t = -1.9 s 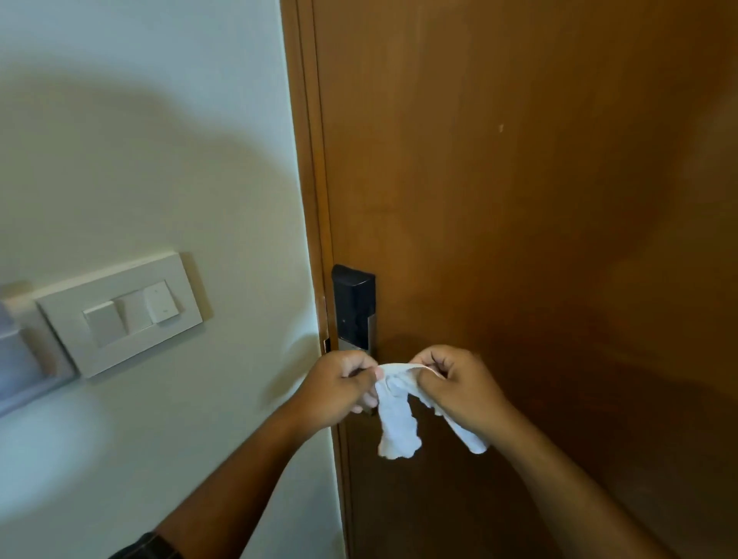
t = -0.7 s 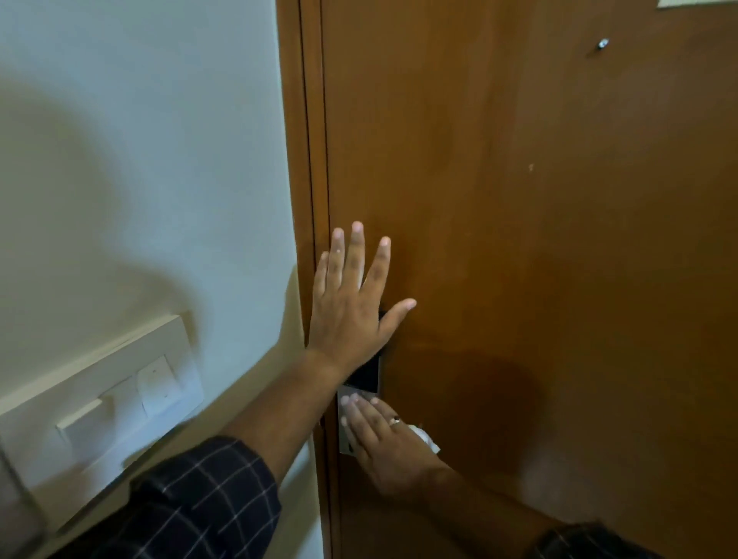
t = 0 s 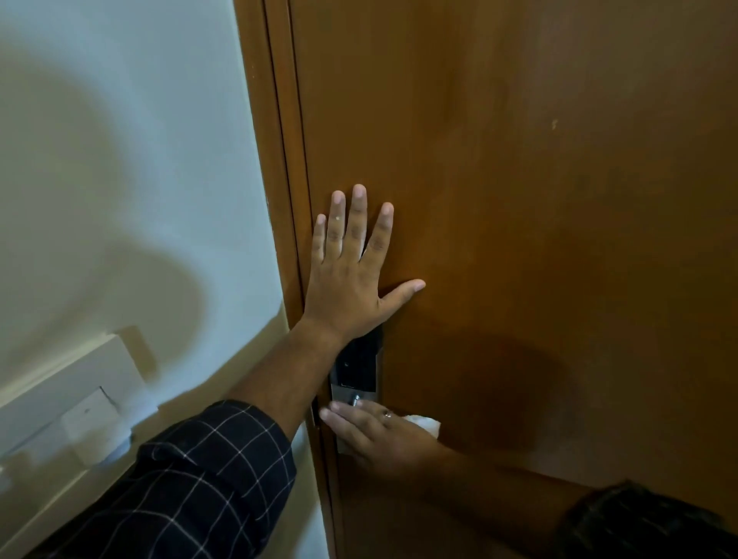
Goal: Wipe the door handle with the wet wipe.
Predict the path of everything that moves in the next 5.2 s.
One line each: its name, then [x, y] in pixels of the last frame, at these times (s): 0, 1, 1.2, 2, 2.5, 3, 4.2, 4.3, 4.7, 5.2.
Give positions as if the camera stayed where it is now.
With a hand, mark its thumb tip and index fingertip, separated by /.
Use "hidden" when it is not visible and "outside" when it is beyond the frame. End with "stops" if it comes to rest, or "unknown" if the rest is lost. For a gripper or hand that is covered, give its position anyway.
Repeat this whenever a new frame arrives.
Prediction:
white wet wipe: [420, 428] [375, 421] [418, 424] [403, 451] [413, 439] [366, 412] [409, 442] [416, 436] [387, 523] [440, 421]
left hand: [419, 275]/[384, 200] [424, 282]/[388, 209] [419, 273]/[383, 200] [418, 273]/[380, 199] [420, 274]/[383, 198] [415, 276]/[382, 201] [417, 276]/[382, 203] [417, 277]/[383, 203] [416, 279]/[378, 210] [407, 453]/[410, 429]
right hand: [355, 451]/[336, 423] [331, 437]/[325, 402] [356, 442]/[338, 404] [421, 454]/[420, 408] [428, 472]/[413, 420] [333, 436]/[319, 400] [433, 444]/[400, 418] [438, 431]/[410, 413] [387, 515]/[388, 514] [448, 417]/[438, 417]

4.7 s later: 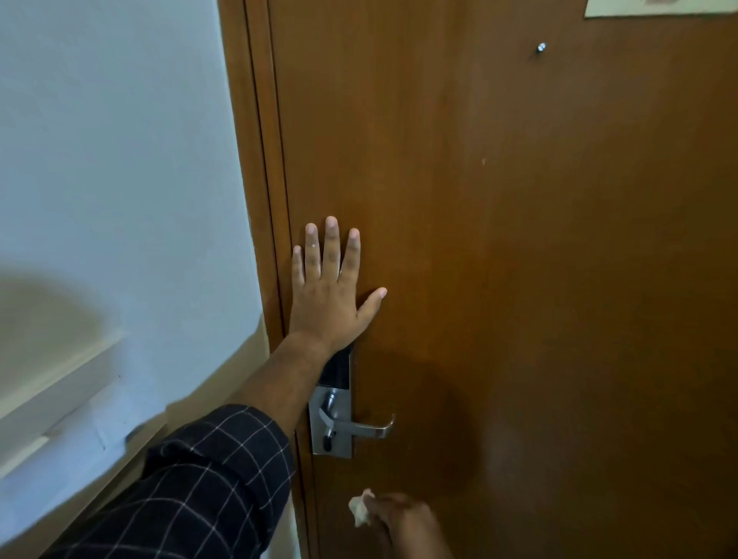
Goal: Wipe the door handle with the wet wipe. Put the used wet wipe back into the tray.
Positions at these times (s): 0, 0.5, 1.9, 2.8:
white wet wipe: [361, 507] [406, 410] hidden hidden
left hand: [382, 287]/[350, 229] [379, 434]/[380, 415] unknown
right hand: [362, 498]/[362, 501] [412, 406]/[404, 407] unknown

